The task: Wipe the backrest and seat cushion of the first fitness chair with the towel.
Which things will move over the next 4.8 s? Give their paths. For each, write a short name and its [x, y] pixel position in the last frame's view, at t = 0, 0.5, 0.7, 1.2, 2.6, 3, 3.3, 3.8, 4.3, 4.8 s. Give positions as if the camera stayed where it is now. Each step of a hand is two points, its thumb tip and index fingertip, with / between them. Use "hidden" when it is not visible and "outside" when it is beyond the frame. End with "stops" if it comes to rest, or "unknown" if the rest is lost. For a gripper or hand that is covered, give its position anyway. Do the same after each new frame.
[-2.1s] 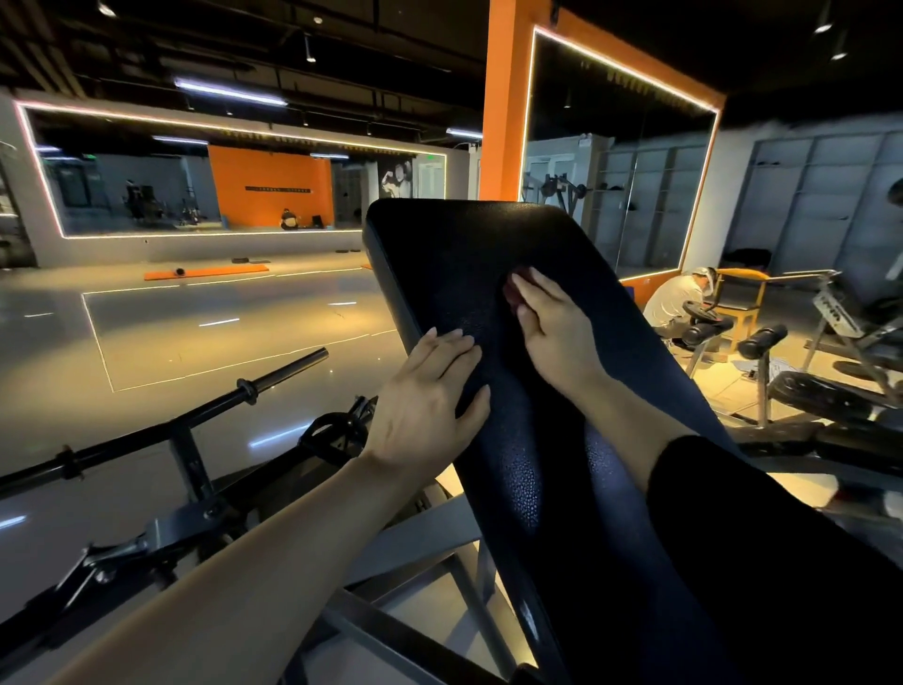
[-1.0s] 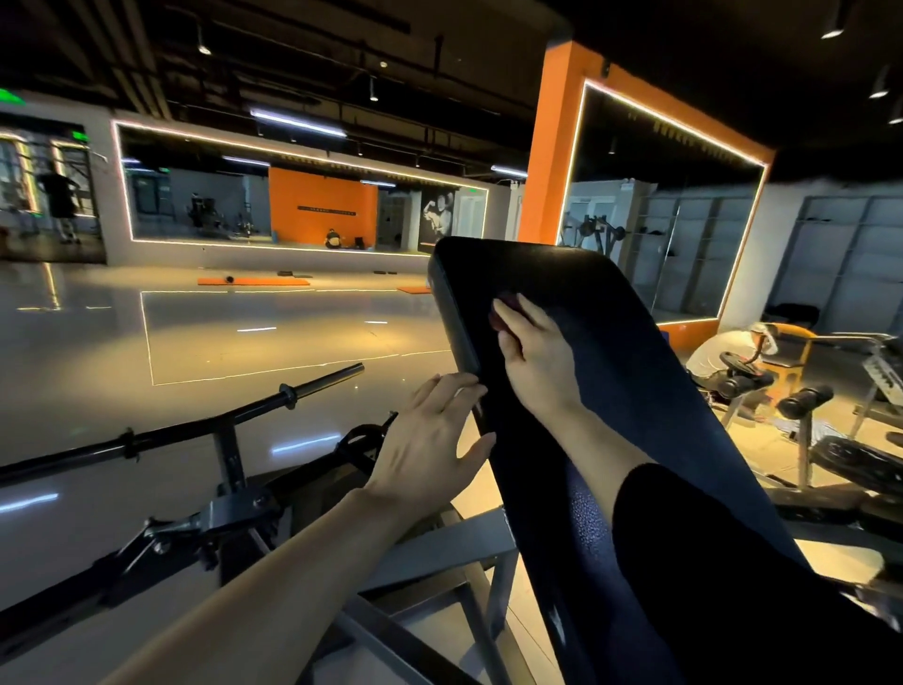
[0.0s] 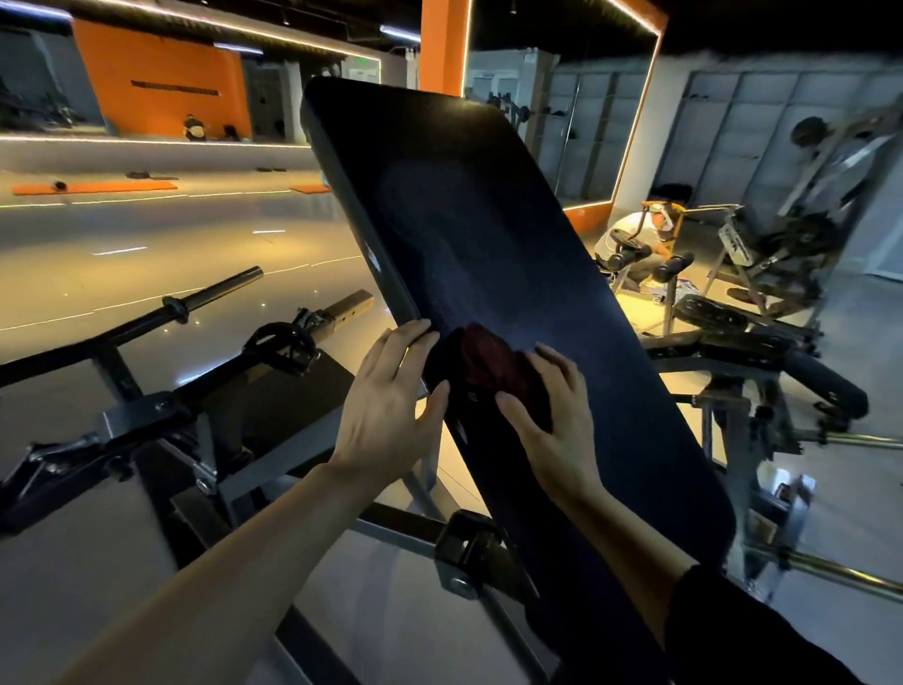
dark red towel: [494, 370] [496, 331] [486, 334] [509, 286] [375, 160] [409, 218] [444, 292] [551, 359] [572, 514] [652, 578]
left hand: [442, 377]/[428, 335] [462, 368]/[454, 323] [461, 373]/[449, 326] [441, 344]/[440, 309] [371, 222]/[357, 192] [401, 283]/[392, 251] [445, 361]/[436, 328] [488, 452]/[483, 413] [537, 565]/[541, 515] [563, 625]/[576, 570]
right hand: [500, 393]/[521, 346] [486, 348]/[510, 315] [484, 363]/[486, 319] [504, 304]/[505, 270] [382, 195]/[366, 167] [423, 251]/[400, 212] [447, 334]/[432, 290] [549, 402]/[546, 351] [564, 568]/[566, 511] [645, 631]/[652, 570]

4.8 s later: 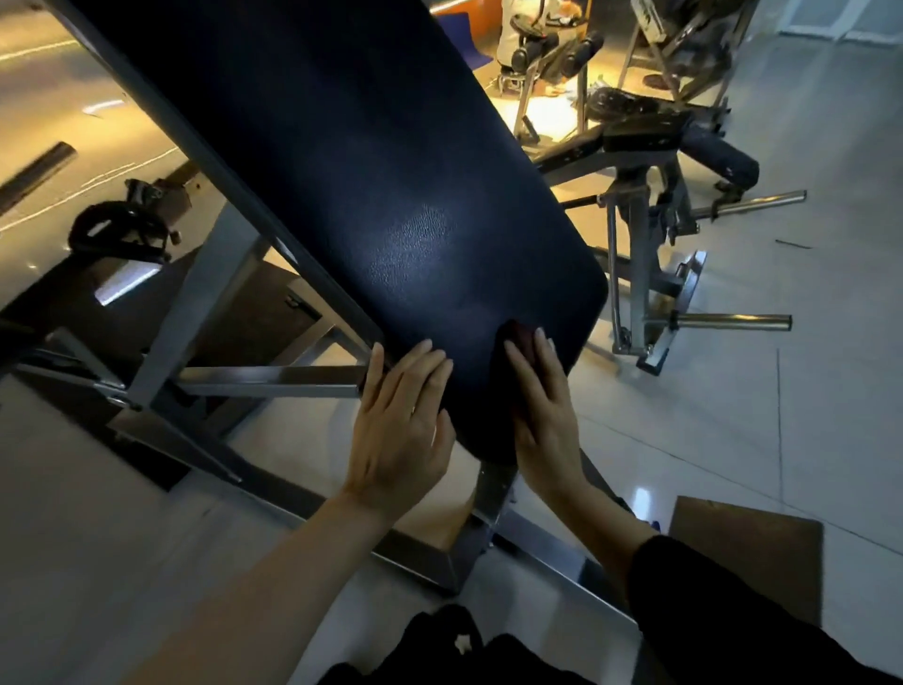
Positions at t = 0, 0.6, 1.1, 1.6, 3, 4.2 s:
dark red towel: [515, 347] [493, 349] [398, 242] [329, 124] outside outside
left hand: [436, 405]/[441, 358] [408, 409]/[407, 352] [387, 319]/[366, 278] [312, 238]/[281, 174] outside outside
right hand: [512, 391]/[513, 340] [470, 387]/[486, 333] [399, 290]/[386, 240] [332, 164]/[314, 127] outside outside

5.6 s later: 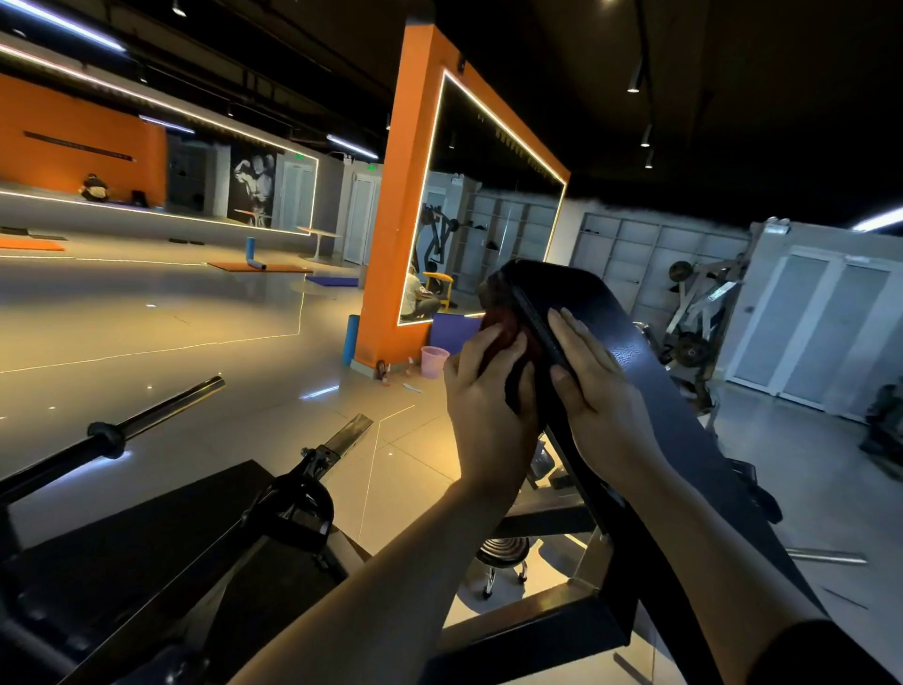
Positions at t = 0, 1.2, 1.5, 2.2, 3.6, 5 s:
dark red towel: [505, 342] [500, 361] [474, 292] [538, 418] [627, 573] [613, 532]
left hand: [522, 359]/[517, 334] [507, 358]/[511, 336] [481, 297]/[464, 271] [546, 420]/[549, 393] [641, 569]/[626, 531] [632, 527]/[631, 501]
right hand: [557, 366]/[554, 309] [557, 367]/[555, 310] [557, 367]/[554, 309] [586, 412]/[575, 358] [668, 504]/[651, 456] [671, 507]/[655, 458]

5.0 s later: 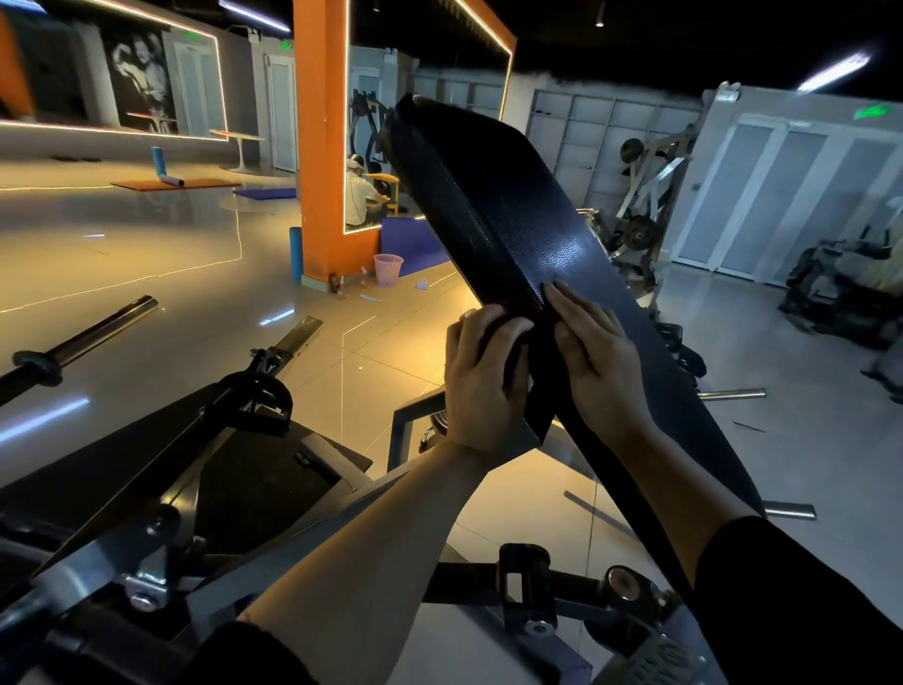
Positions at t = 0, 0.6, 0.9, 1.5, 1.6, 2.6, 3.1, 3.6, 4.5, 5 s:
dark red towel: [512, 346] [483, 368] [523, 295] [502, 359] [490, 370] [503, 346] [505, 336] [477, 270] [499, 315] [504, 310]
left hand: [529, 340]/[526, 318] [495, 363]/[489, 345] [538, 311]/[536, 279] [530, 373]/[515, 343] [505, 371]/[496, 351] [538, 368]/[515, 331] [529, 345]/[521, 321] [494, 294]/[483, 260] [509, 323]/[498, 288] [518, 328]/[503, 292]
right hand: [564, 322]/[553, 284] [565, 321]/[554, 282] [565, 322]/[554, 284] [564, 322]/[555, 283] [566, 322]/[556, 282] [566, 322]/[556, 283] [566, 322]/[554, 283] [567, 323]/[556, 284] [591, 352]/[573, 314] [602, 379]/[586, 341]

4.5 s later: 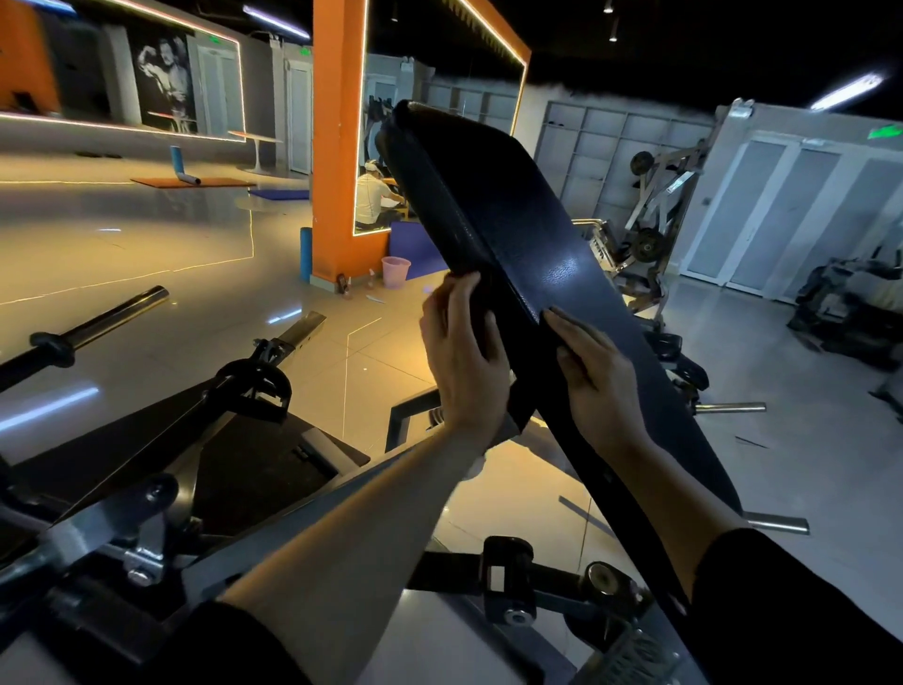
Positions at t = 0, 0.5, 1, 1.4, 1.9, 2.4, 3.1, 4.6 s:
dark red towel: [478, 306] [482, 301] [536, 393] [561, 468] [517, 371] [447, 244] [513, 356] [613, 510]
left hand: [487, 314]/[478, 281] [495, 319]/[482, 285] [549, 412]/[540, 375] [579, 476]/[559, 440] [518, 382]/[495, 338] [461, 258]/[441, 223] [529, 359]/[518, 331] [614, 518]/[601, 482]
right hand: [564, 344]/[550, 309] [575, 371]/[562, 335] [611, 435]/[598, 403] [621, 464]/[618, 429] [576, 392]/[573, 352] [535, 347]/[527, 305] [582, 389]/[573, 355] [666, 512]/[648, 494]

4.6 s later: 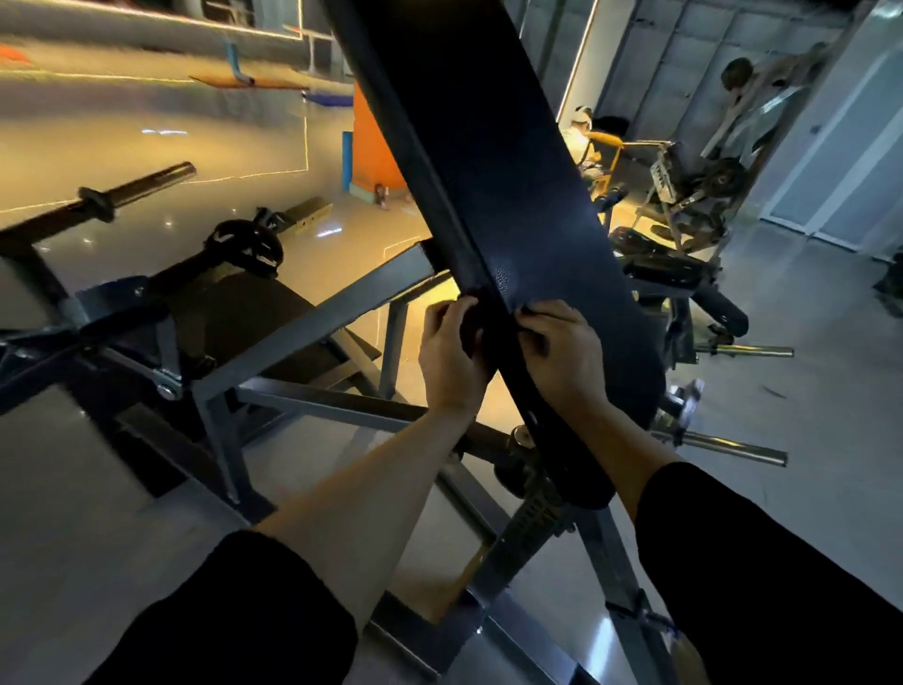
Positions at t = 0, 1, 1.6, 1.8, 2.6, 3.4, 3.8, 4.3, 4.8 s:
dark red towel: [480, 326] [459, 343] [462, 304] [452, 317] [464, 307] [450, 280] [433, 287] [439, 289] [448, 273]
left hand: [479, 333]/[473, 302] [458, 339]/[451, 322] [465, 303]/[457, 290] [454, 315]/[447, 304] [474, 302]/[463, 287] [456, 284]/[439, 263] [441, 293]/[427, 274] [448, 298]/[435, 277] [456, 287]/[443, 263]
right hand: [526, 334]/[517, 320] [507, 319]/[503, 287] [500, 328]/[508, 286] [507, 320]/[507, 286] [500, 331]/[507, 287] [502, 325]/[508, 286] [508, 319]/[508, 286] [505, 316]/[505, 286] [532, 339]/[527, 313]

